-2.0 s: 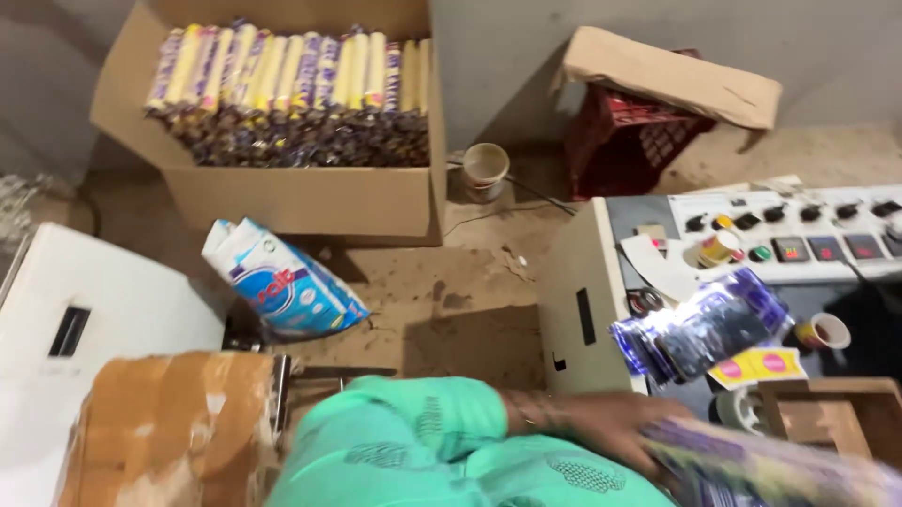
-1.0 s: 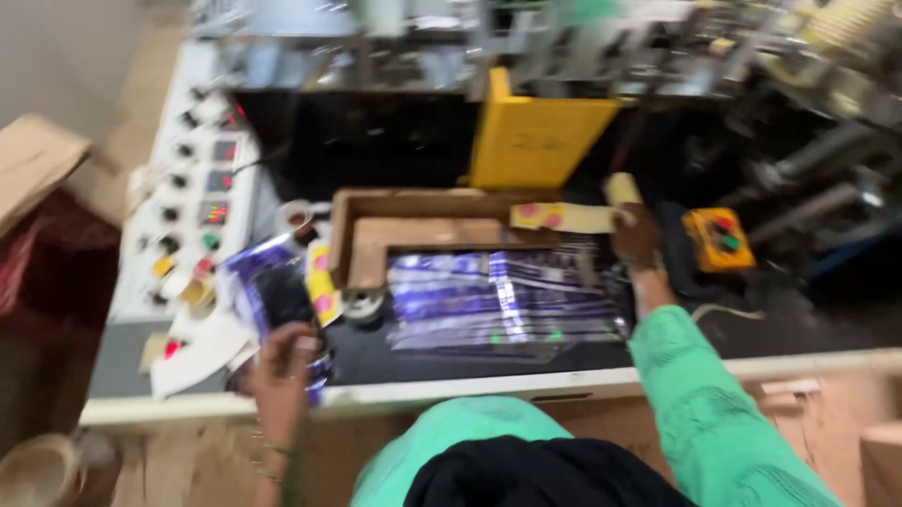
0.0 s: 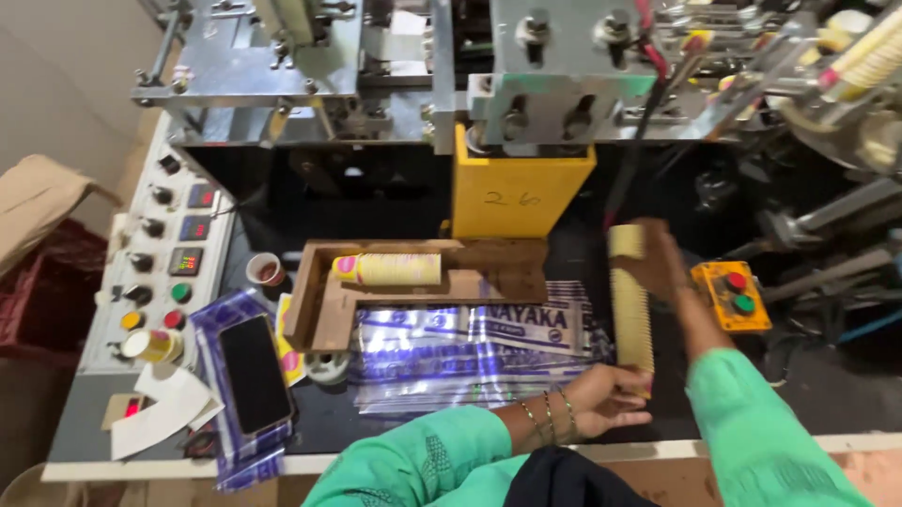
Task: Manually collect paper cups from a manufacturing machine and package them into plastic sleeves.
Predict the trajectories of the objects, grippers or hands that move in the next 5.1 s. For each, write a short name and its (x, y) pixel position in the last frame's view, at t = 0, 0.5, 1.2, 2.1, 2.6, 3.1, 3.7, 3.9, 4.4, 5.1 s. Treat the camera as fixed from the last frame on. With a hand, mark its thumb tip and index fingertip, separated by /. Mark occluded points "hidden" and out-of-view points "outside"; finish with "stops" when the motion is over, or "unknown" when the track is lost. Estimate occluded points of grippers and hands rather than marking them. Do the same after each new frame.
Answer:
long stack of yellow paper cups: (631, 310) (523, 269) (460, 269) (399, 274) stops
purple printed plastic sleeve: (472, 338) (472, 338) (472, 338) (487, 346) (484, 356) (463, 350) (448, 410) (447, 424) (438, 434) (445, 414)
left hand: (641, 379)/(645, 374) (474, 305)/(462, 286) (478, 272)/(474, 257) (444, 341)/(439, 336) (433, 375)/(427, 361) (345, 375)/(339, 382) (399, 415)/(398, 418) (414, 424)/(400, 438) (414, 423)/(394, 441) (426, 418)/(401, 426)
right hand: (613, 261)/(635, 225) (584, 278)/(588, 272) (484, 292)/(491, 251) (530, 351)/(543, 338) (548, 337)/(548, 328) (570, 328)/(564, 318) (433, 413)/(426, 381) (423, 428)/(416, 393) (426, 423)/(420, 404) (461, 397)/(470, 406)

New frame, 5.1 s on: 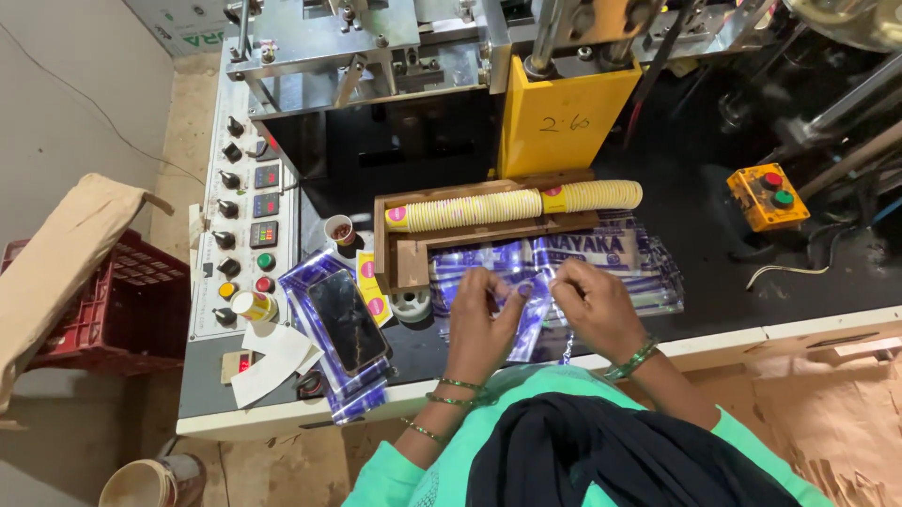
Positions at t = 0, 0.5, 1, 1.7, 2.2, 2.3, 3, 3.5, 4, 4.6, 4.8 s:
long stack of yellow paper cups: (464, 211) (464, 211) (464, 211) (465, 202) (531, 270) (538, 266) (551, 304) (541, 309) (549, 267) (661, 368) (757, 381)
purple printed plastic sleeve: (533, 313) (516, 278) (501, 248) (477, 277) (466, 269) (474, 266) (525, 230) (514, 293) (559, 278) (658, 365) (755, 379)
left hand: (531, 294)/(508, 304) (508, 243)/(504, 242) (496, 234)/(491, 219) (411, 224)/(409, 222) (465, 228)/(468, 229) (486, 219)/(488, 217) (556, 321)/(552, 309) (586, 324)/(575, 315) (642, 408)/(642, 312) (578, 296)/(586, 268) (543, 278)/(554, 273)
right hand: (555, 282)/(563, 292) (526, 284)/(534, 290) (519, 246)/(522, 259) (529, 199)/(545, 190) (520, 243)/(526, 199) (522, 212)/(527, 163) (589, 357)/(568, 300) (607, 356)/(595, 297) (601, 295)/(596, 286) (644, 277)/(626, 266) (590, 251)/(579, 248)

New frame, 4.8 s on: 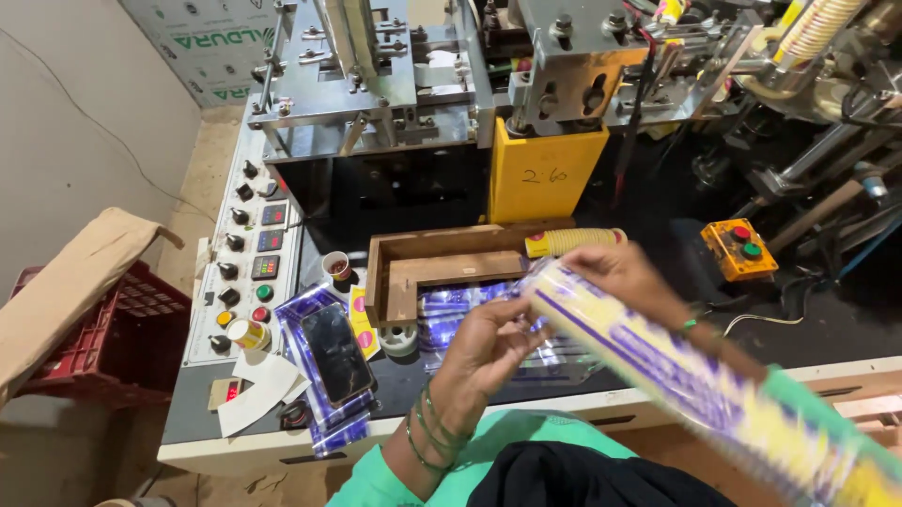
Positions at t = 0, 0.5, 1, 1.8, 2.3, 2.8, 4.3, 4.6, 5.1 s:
long stack of yellow paper cups: (705, 387) (531, 344) (527, 363) (480, 364) outside outside hidden hidden hidden
purple printed plastic sleeve: (698, 380) (530, 337) (526, 356) (480, 362) outside outside hidden hidden hidden
short stack of yellow paper cups: (575, 242) (575, 242) (575, 242) (560, 253) (500, 253) (442, 253) stops
purple printed plastic sleeve: hidden (462, 331) (462, 331) (462, 331) (462, 331) (462, 331) (545, 304) (557, 309) (538, 300)
left hand: (523, 298)/(534, 295) (552, 307)/(542, 287) (517, 302)/(514, 285) (483, 422)/(456, 373) outside outside (440, 293)/(439, 304) (443, 290)/(442, 305) (460, 289)/(459, 298)
right hand: (565, 275)/(556, 273) (558, 296)/(559, 298) (550, 299)/(539, 281) (572, 269)/(569, 260) unknown

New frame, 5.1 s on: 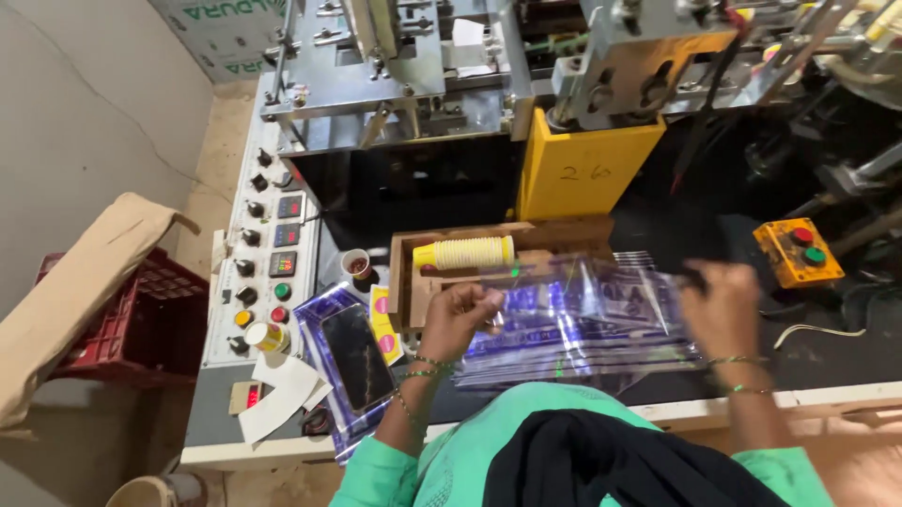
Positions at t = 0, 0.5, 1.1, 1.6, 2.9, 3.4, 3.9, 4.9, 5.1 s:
purple printed plastic sleeve: (585, 310) (569, 326) (566, 305) (572, 330) hidden hidden (540, 333) (553, 329) (564, 322)
long stack of yellow paper cups: (863, 21) (863, 21) (863, 21) (863, 21) outside hidden hidden (518, 241) (512, 239)
left hand: (498, 298)/(497, 305) (563, 314)/(545, 325) (587, 318)/(555, 319) (581, 317)/(555, 315) unknown
right hand: (684, 283)/(691, 270) (578, 295)/(580, 290) (588, 299)/(584, 297) (582, 299)/(587, 293) outside outside unknown

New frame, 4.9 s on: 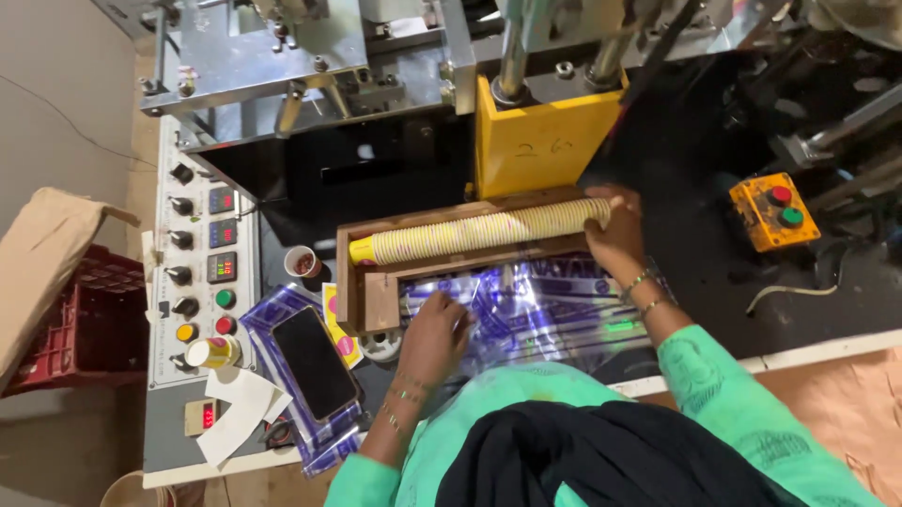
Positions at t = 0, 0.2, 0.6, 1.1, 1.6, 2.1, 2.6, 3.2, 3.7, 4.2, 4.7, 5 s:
purple printed plastic sleeve: (528, 324) (541, 312) (538, 304) (469, 307) (474, 317) (464, 212) (478, 222) (634, 250) (548, 473) (580, 475) (589, 474) (755, 353)
long stack of yellow paper cups: (486, 232) (482, 227) (451, 217) (452, 230) (551, 377) outside outside outside outside outside outside (785, 406)
short stack of yellow paper cups: hidden hidden (572, 208) (616, 221) stops
left hand: (470, 322)/(463, 319) (509, 295)/(504, 292) (513, 280)/(502, 282) (385, 259)/(384, 255) (482, 250)/(480, 240) (470, 218)/(456, 207) (502, 269)/(502, 242) (580, 403)/(587, 392) outside/(568, 496) outside/(606, 419) (571, 407)/(565, 370) (513, 349)/(521, 336)
right hand: (585, 222)/(587, 197) (553, 234)/(554, 205) (538, 236)/(552, 198) (517, 242)/(529, 229) (522, 250)/(512, 178) (510, 334)/(495, 248) (520, 317)/(517, 248) (623, 317)/(621, 297) (612, 493)/(600, 448) (598, 397)/(610, 403) (652, 405)/(628, 393) (561, 367)/(552, 360)

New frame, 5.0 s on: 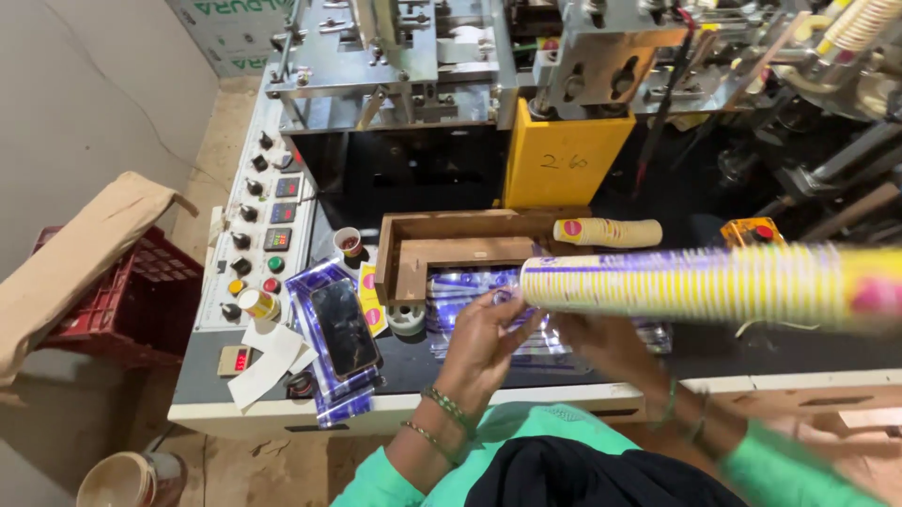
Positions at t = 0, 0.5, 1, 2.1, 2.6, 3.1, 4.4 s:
purple printed plastic sleeve: (705, 282) (524, 323) (556, 360) outside outside outside hidden
long stack of yellow paper cups: (712, 282) (524, 331) (560, 365) outside outside outside hidden
left hand: (522, 297)/(529, 290) (534, 307)/(525, 302) (537, 296)/(522, 280) outside outside (154, 492)/(155, 484) (166, 319)/(164, 313)
right hand: (559, 324)/(552, 321) (559, 276)/(553, 288) (556, 294)/(544, 282) unknown

